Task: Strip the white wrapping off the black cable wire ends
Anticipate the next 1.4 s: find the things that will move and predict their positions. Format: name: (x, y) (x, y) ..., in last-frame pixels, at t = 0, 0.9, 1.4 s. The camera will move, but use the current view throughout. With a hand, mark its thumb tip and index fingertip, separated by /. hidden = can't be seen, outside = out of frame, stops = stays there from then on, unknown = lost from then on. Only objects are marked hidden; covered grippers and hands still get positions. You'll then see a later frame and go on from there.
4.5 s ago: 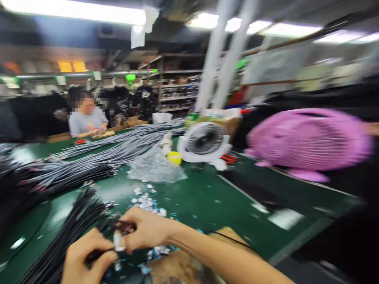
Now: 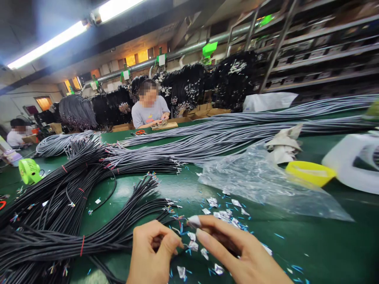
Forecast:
small dark snips: (222, 239) (207, 235) (212, 215)
black cable with exposed wire ends: (159, 241) (166, 243) (163, 244)
piece of white wrapping: (194, 221) (192, 225) (199, 211)
left hand: (179, 229)/(180, 250) (177, 232)/(182, 260) (177, 232)/(181, 260)
right hand: (191, 233)/(185, 232) (185, 227)/(199, 246) (193, 212)/(209, 228)

